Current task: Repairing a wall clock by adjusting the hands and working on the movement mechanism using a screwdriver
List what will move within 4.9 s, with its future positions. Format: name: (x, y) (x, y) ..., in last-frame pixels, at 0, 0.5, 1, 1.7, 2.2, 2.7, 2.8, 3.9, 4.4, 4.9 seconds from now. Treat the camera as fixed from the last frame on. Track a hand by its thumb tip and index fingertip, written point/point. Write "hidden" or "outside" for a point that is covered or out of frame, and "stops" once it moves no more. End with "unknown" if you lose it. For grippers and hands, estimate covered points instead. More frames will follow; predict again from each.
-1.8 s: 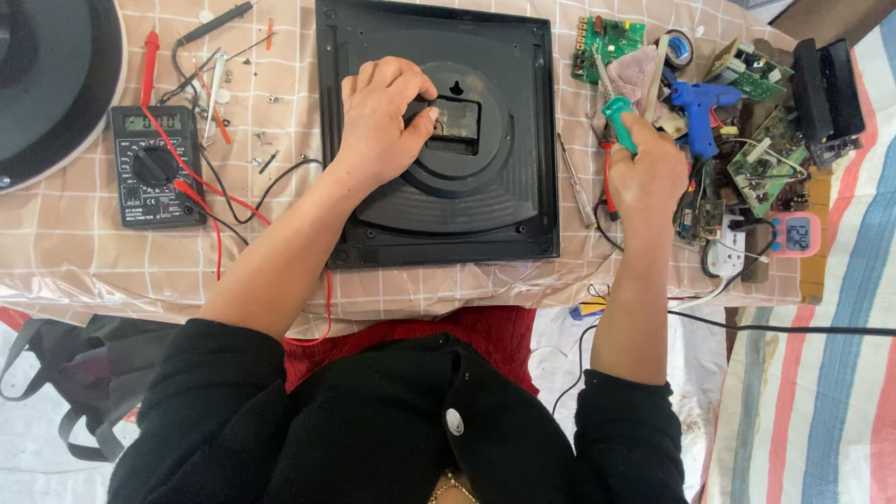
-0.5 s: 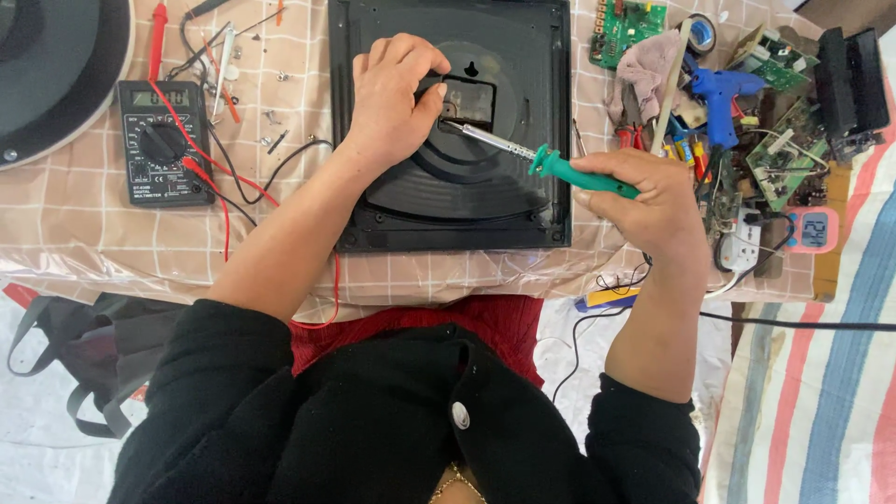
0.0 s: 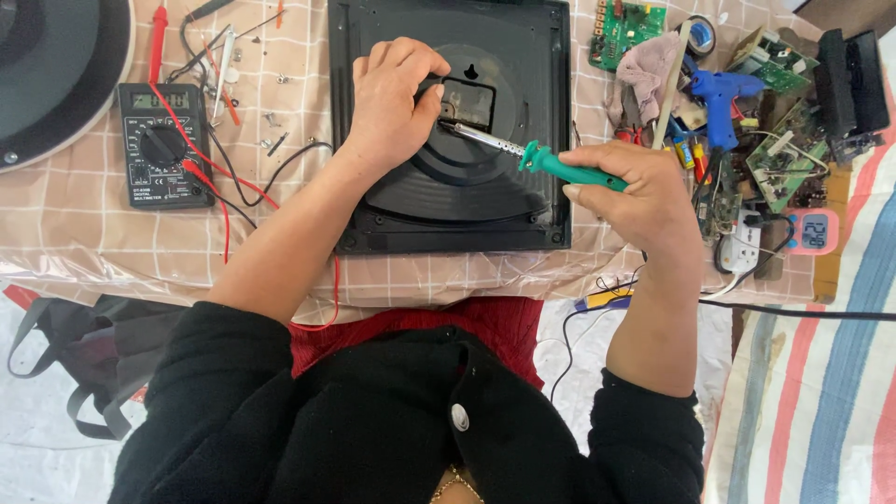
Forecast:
green-handled soldering iron: (536, 158) (537, 160) (536, 160) (534, 161) (545, 160) (670, 89) (665, 92) (643, 82) stops
right hand: (568, 191)/(565, 158) (570, 192)/(563, 158) (568, 193)/(562, 160) (565, 194)/(561, 160) (585, 194)/(576, 159) (675, 129)/(690, 97) (668, 130)/(682, 96) (649, 117)/(659, 87) (643, 119)/(656, 91) (641, 120)/(656, 93)

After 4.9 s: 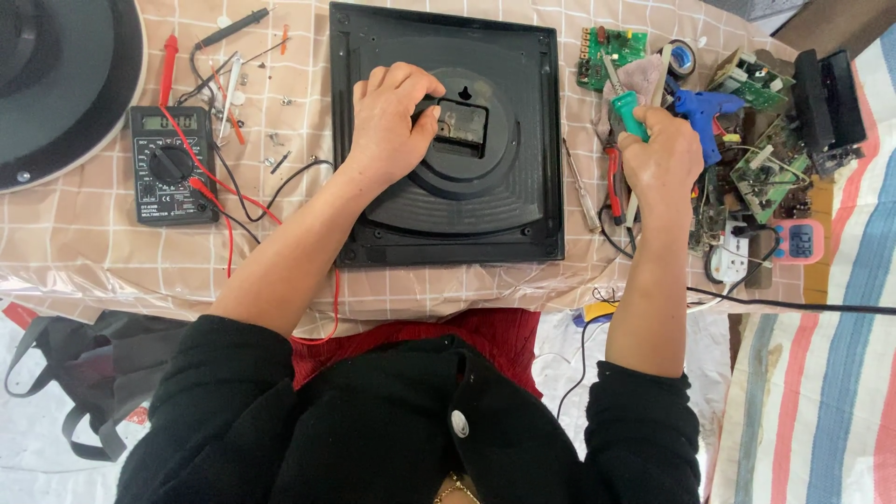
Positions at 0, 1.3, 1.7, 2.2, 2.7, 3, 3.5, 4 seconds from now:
green-handled soldering iron: (624, 104) (626, 109) (556, 156) (531, 173) stops
right hand: (626, 137)/(639, 112) (629, 145)/(641, 118) (588, 193)/(583, 160) (566, 203)/(559, 173) (561, 200)/(552, 169) stops

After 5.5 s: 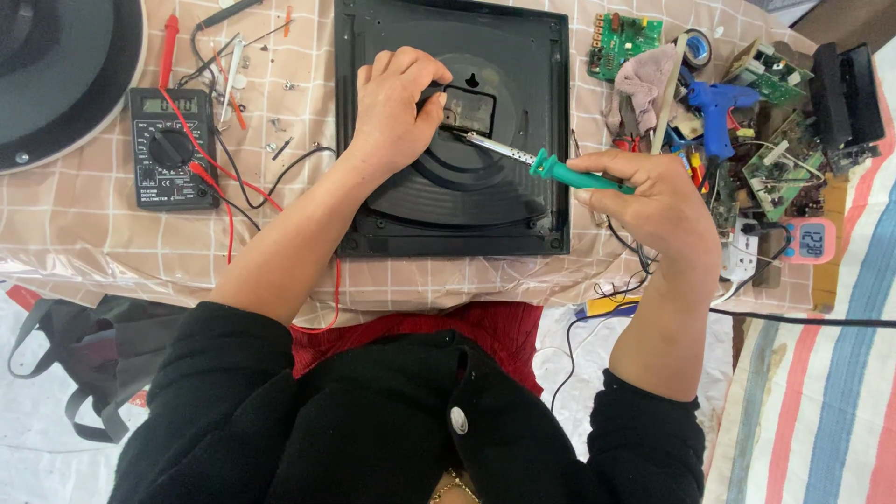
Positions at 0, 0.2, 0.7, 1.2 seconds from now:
green-handled soldering iron: (545, 164) (546, 164) (588, 151) (659, 111)
right hand: (584, 200)/(569, 167) (586, 200)/(569, 168) (621, 192)/(621, 153) (658, 142)/(673, 112)

